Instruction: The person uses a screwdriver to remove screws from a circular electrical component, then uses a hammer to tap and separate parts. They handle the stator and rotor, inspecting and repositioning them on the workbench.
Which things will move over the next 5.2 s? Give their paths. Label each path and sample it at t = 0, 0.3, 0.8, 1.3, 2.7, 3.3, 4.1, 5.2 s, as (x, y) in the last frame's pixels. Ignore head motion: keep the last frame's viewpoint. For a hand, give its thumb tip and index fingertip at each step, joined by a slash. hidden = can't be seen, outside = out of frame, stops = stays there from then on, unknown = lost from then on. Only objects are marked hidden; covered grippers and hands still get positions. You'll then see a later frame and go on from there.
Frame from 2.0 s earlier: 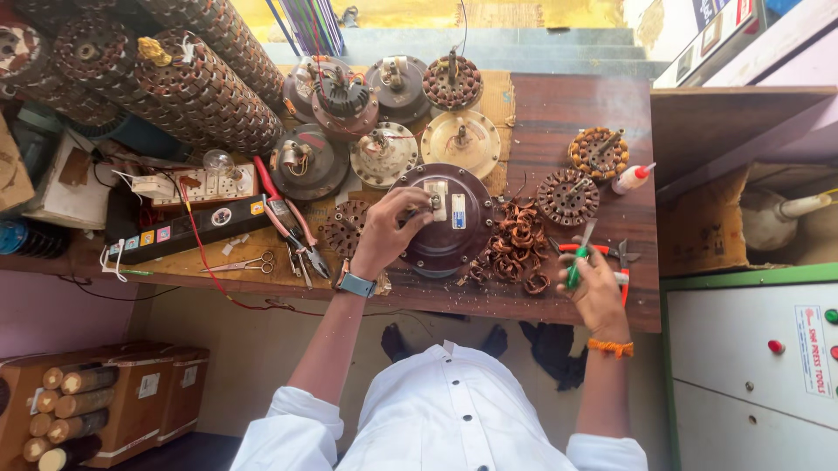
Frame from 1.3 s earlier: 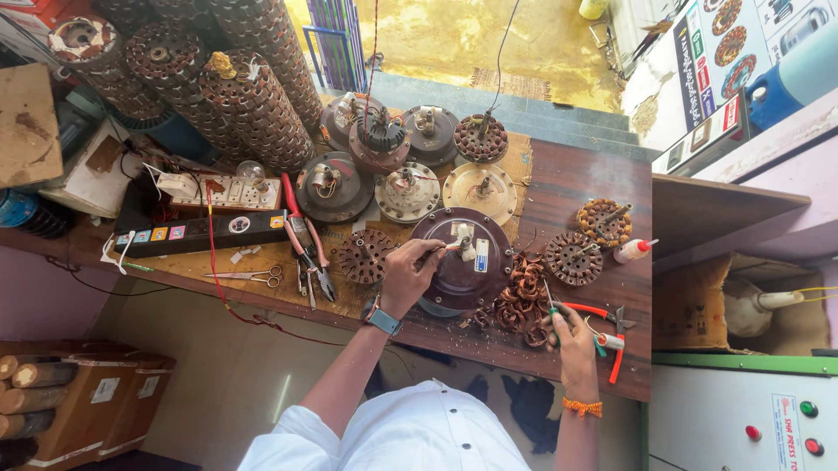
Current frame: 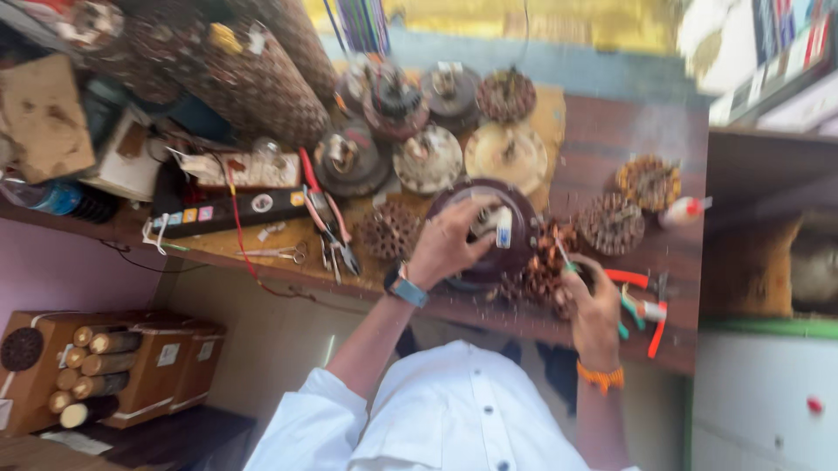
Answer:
green-handled screwdriver: (568, 262) (529, 262) (516, 256) (508, 250) (516, 237) (514, 236) (525, 241) (537, 246)
right hand: (569, 275)/(567, 263) (519, 258)/(520, 248) (505, 253)/(510, 244) (515, 242)/(509, 270) (514, 227)/(519, 236) (510, 232)/(522, 233) (525, 231)/(535, 241) (528, 255)/(542, 239)

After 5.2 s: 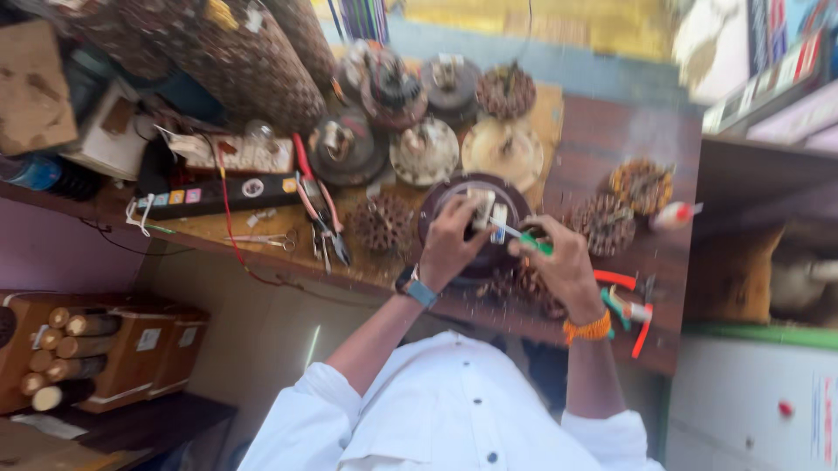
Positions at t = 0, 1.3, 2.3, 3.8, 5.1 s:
green-handled screwdriver: (524, 238) (542, 236) (510, 232) (515, 228) (520, 224)
left hand: (493, 230)/(480, 201) (481, 242)/(479, 205) (485, 241)/(484, 205) (492, 234)/(492, 199) (492, 231)/(491, 195)
right hand: (515, 246)/(529, 231) (516, 229)/(511, 231) (489, 229)/(495, 219) (498, 221)/(500, 214) (495, 221)/(497, 214)

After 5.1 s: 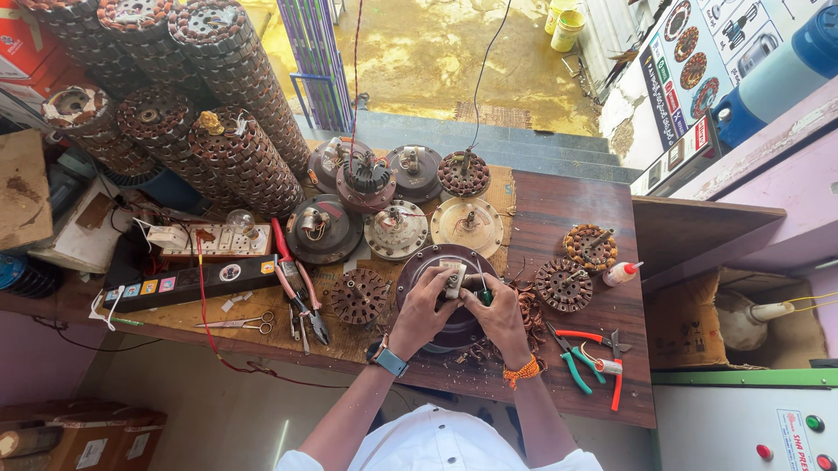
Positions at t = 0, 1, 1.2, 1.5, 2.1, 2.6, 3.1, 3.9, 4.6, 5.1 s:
green-handled screwdriver: (486, 293) (479, 294) (483, 293) (486, 293) (484, 293) (482, 293) (485, 296) (488, 292) (483, 264) (566, 353)
white plastic terminal holder: (453, 279) (450, 278) (448, 279) (451, 279) (454, 277) (455, 278) (454, 278) (455, 276) (455, 265) (490, 307)
right hand: (462, 292)/(464, 285) (460, 286)/(461, 284) (457, 292)/(458, 285) (460, 293)/(463, 284) (462, 288)/(464, 282) (465, 286)/(467, 281) (465, 290)/(467, 279) (465, 287)/(469, 281) (465, 252)/(466, 247) (507, 292)/(505, 290)

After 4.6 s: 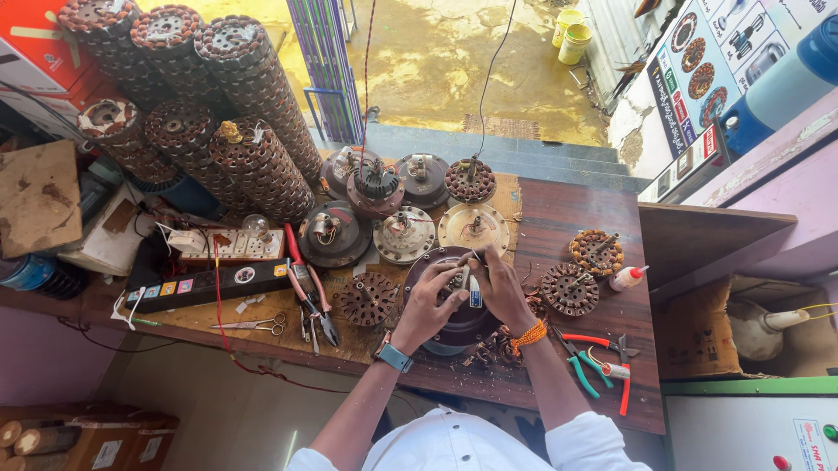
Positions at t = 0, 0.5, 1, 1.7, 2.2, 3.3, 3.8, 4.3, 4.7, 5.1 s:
green-handled screwdriver: (486, 267) (565, 361) (635, 444) (629, 360) (654, 372) (613, 333) stops
maroon fan motor with blue label: (457, 297) (450, 296) (444, 306) (433, 302) (436, 303) (435, 307) (443, 307) (453, 306) stops
white plastic terminal holder: (461, 272) (499, 315) (654, 404) (610, 369) stops
left hand: (468, 293)/(461, 265) (459, 295)/(452, 272) (441, 303)/(437, 288) (430, 297)/(428, 280) (434, 298)/(430, 284) (421, 317)/(422, 309) (440, 303)/(443, 298) (443, 298)/(444, 296) (460, 285)/(457, 279) (466, 303)/(473, 274)
right hand: (471, 259)/(472, 254) (514, 299)/(513, 298) (676, 411)/(668, 413) (609, 350)/(611, 356) (628, 361)/(634, 363) (581, 345)/(578, 335) (579, 357)/(573, 347) (588, 355)/(583, 347) (470, 326)/(472, 307) (470, 288)/(474, 284)

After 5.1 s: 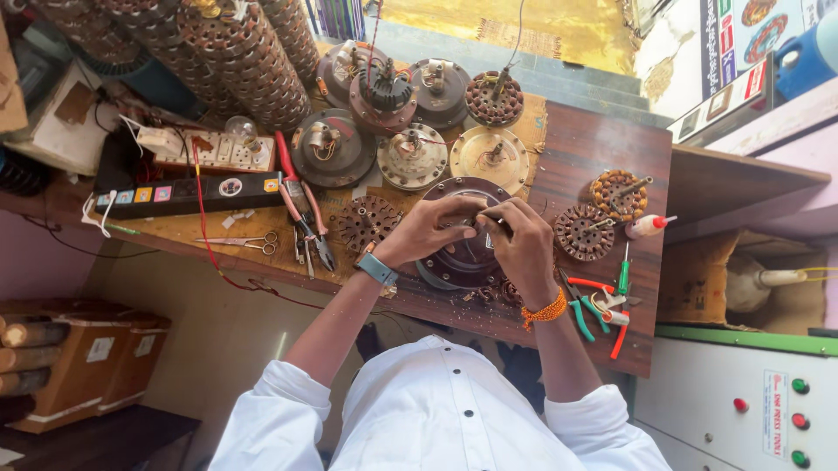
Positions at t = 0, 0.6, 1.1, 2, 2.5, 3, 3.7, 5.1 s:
long yellow-handled screwdriver: hidden hidden hidden hidden hidden hidden (250, 162) (596, 167)
left hand: (475, 233)/(486, 202) (479, 233)/(492, 211) (482, 233)/(489, 212) (482, 229)/(473, 223) (346, 226)/(346, 223) (328, 262)/(319, 261) (227, 230)/(253, 223) (502, 194)/(514, 185)
right hand: (482, 217)/(487, 213) (494, 214)/(501, 212) (495, 215)/(502, 215) (644, 316)/(637, 318) (635, 298)/(631, 297) (655, 284)/(648, 286) (653, 292)/(642, 292) (716, 126)/(676, 136)

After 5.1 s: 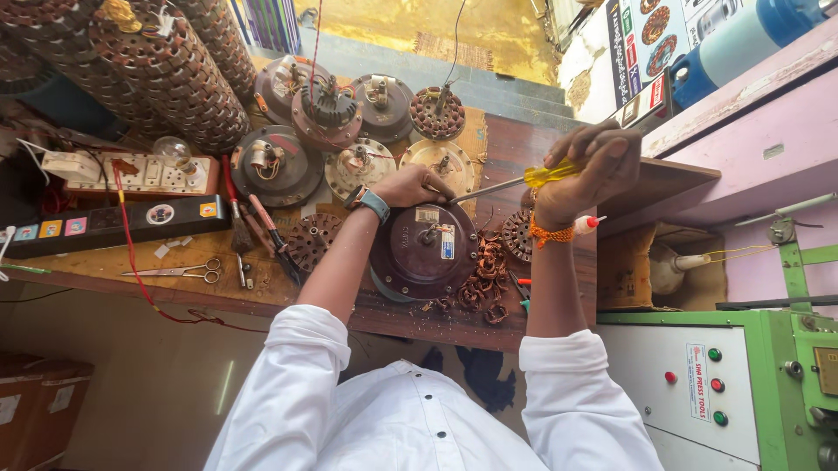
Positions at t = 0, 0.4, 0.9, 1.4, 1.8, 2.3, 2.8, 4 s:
maroon fan motor with blue label: (427, 243) (421, 250) (415, 259) (412, 258) (413, 269) (416, 271) stops
long yellow-handled screwdriver: (530, 178) (530, 184) (524, 192) (482, 156) (464, 164) (506, 195) (535, 201) (514, 189)
left hand: (447, 204)/(457, 196) (445, 208)/(451, 197) (439, 215)/(444, 207) (421, 200)/(426, 198) (437, 275)/(427, 258) (448, 276)/(431, 264) (435, 231)/(427, 226) (454, 230)/(463, 226)
right hand: (626, 140)/(595, 148) (617, 151)/(593, 145) (599, 168)/(580, 162) (509, 99)/(488, 111) (497, 93)/(476, 124) (635, 156)/(580, 189) (624, 142)/(595, 168) (559, 125)/(553, 142)

